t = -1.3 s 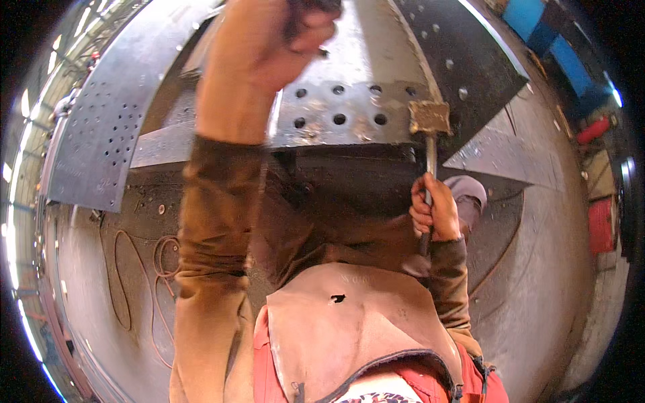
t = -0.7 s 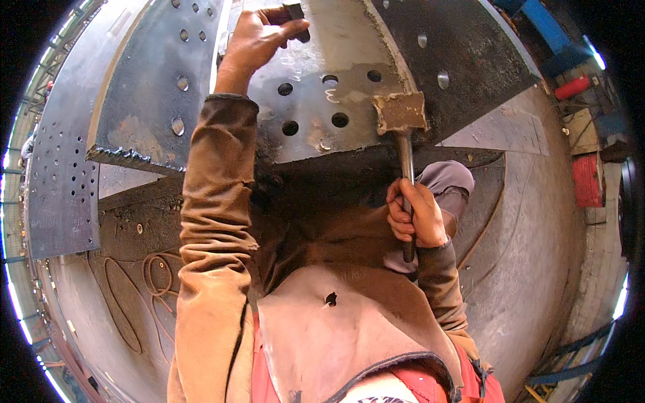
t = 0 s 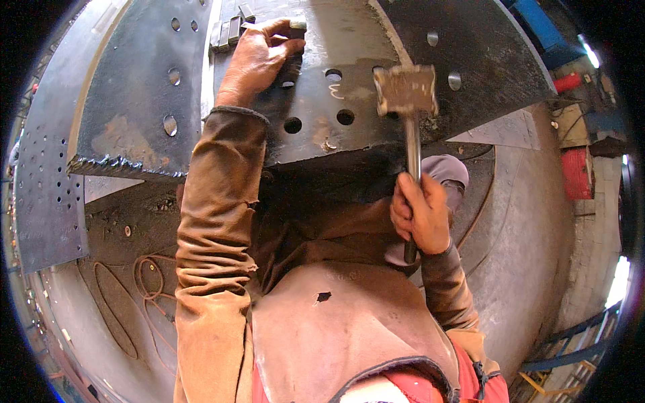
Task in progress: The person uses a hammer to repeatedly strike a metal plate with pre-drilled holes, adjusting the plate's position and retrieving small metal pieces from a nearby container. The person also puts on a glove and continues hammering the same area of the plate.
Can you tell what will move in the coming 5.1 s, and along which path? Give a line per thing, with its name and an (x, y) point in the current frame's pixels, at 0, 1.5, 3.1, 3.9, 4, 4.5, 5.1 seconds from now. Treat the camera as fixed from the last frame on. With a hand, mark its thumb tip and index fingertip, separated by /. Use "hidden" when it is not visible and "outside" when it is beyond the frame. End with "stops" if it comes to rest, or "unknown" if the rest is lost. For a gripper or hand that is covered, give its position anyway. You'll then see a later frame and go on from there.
steel hammer with square head: (411, 136) hidden (371, 59) (369, 45) (404, 69) (371, 48) (357, 60)
left hand: (303, 45)/(299, 32) (307, 44)/(304, 31) (300, 46)/(297, 34) (291, 33)/(286, 32) (274, 22)/(271, 26) (280, 73)/(282, 73) (270, 243)/(259, 229)

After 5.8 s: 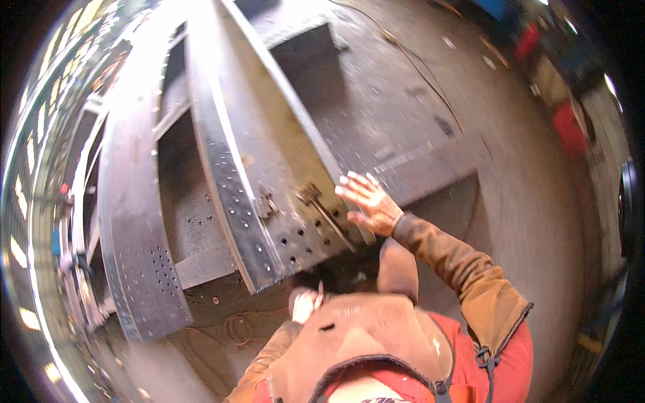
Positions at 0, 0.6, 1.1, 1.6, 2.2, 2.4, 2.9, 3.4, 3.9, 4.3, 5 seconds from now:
left hand: (320, 299)/(318, 299) (328, 258)/(325, 264) (415, 214)/(400, 219) (431, 186)/(420, 192) (505, 121)/(503, 137) (516, 122)/(516, 135) (499, 111)/(499, 120) (476, 23)/(477, 29) (474, 8)/(475, 13) outside outside
right hand: (349, 217)/(340, 190) (480, 358)/(476, 360) (451, 335)/(446, 337) (506, 282)/(501, 282) (533, 245)/(532, 247) (556, 217)/(554, 221) (560, 114)/(559, 117) (525, 60)/(525, 63) (490, 5)/(491, 8) outside/(479, 1) outside

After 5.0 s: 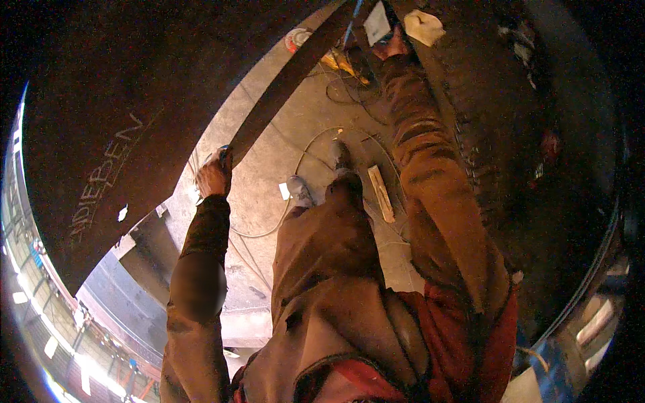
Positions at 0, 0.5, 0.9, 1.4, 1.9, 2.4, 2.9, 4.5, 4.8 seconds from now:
blue metal cabinet door: (284, 83) (351, 42) stops
small metal storage box: (379, 24) (387, 59) (388, 66) (376, 60) (378, 53) (379, 53) (385, 53) (382, 53) (394, 75)
left hand: (230, 151)/(224, 154) (271, 151)/(255, 133) (394, 93)/(395, 75) (374, 89)/(368, 86) (388, 78)/(386, 63) (381, 60)/(380, 50) (382, 74)/(384, 71) (390, 60)/(386, 54) (395, 49)/(387, 46)
right hand: (388, 32)/(388, 36) (404, 70)/(402, 70) (393, 103)/(386, 93) (367, 102)/(381, 101) (372, 107)/(388, 99) (370, 107)/(388, 97) (374, 103)/(386, 100) (373, 106)/(385, 101) (387, 84)/(395, 85)

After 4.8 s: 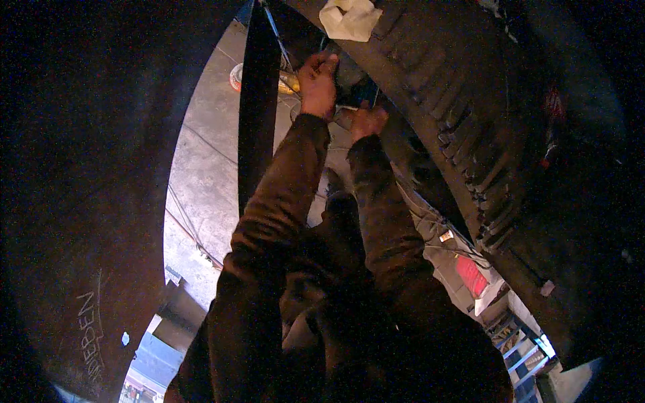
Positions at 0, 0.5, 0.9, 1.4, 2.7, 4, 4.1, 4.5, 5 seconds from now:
blue metal cabinet door: (259, 101) (259, 101) (281, 123) (325, 75) (154, 154) stops
small metal storage box: (353, 81) (330, 36) (319, 41) hidden hidden hidden hidden hidden hidden
gray coated work glove: (345, 71) (287, 250) (282, 254) (373, 175) (156, 339) (77, 280) (74, 279) (68, 271) (64, 283)
left hand: (335, 58)/(327, 57) (278, 241)/(263, 218) (284, 243)/(281, 215) (385, 159)/(378, 140) (158, 353)/(160, 349) (82, 279)/(84, 277) (78, 276)/(78, 277) (70, 273)/(70, 268) (67, 283)/(66, 280)
right hand: (346, 98)/(357, 94) (331, 48)/(339, 48) (355, 142)/(357, 140) (406, 241)/(406, 241) (140, 326)/(144, 325) (77, 284)/(78, 282) (73, 282)/(75, 279) (70, 277)/(70, 271) (62, 283)/(62, 279)

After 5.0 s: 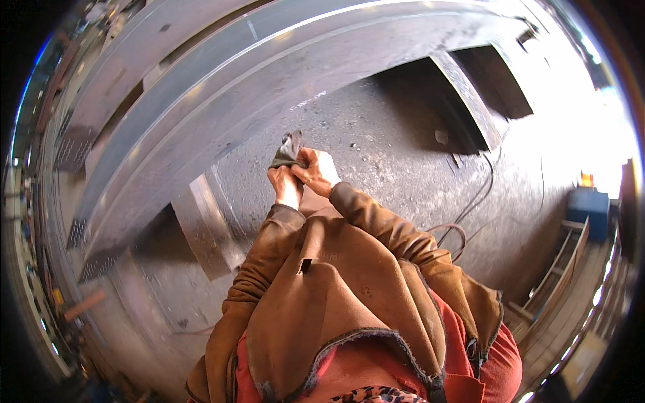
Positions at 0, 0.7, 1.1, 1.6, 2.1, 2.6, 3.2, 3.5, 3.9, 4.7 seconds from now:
gray coated work glove: (289, 150) (221, 130) (213, 116) hidden hidden hidden hidden hidden hidden hidden
small dark metal bar: hidden (224, 112) (224, 112) (227, 114) (153, 108) hidden hidden hidden hidden outside
left hand: (284, 162)/(292, 161) (219, 140)/(224, 133) (190, 132)/(206, 135) (130, 199)/(148, 252) (368, 386)/(328, 383) outside/(207, 343) outside outside outside outside
right hand: (292, 167)/(301, 162) (228, 127)/(235, 123) (218, 110)/(223, 105) (230, 116)/(227, 109) (152, 107)/(154, 110) (276, 319)/(283, 324) outside/(261, 402) outside outside outside

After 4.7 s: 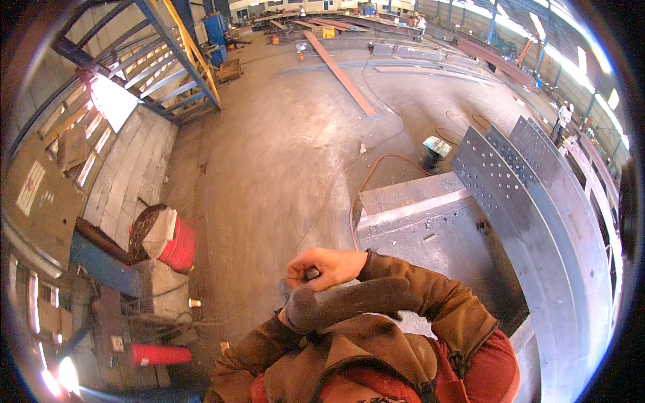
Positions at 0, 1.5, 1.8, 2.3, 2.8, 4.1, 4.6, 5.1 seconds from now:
left hand: (314, 271)/(348, 271) (307, 55)/(324, 52) (339, 63)/(351, 66) (379, 85)/(383, 96) (427, 90)/(430, 92) (459, 126)/(465, 132) (497, 108)/(498, 118) (527, 119)/(527, 130)
right hand: (300, 296)/(296, 290) (325, 66)/(327, 61) (337, 68)/(338, 67) (365, 83)/(368, 85) (414, 78)/(416, 81) (459, 109)/(461, 113) (479, 103)/(482, 102) (507, 112)/(507, 115)

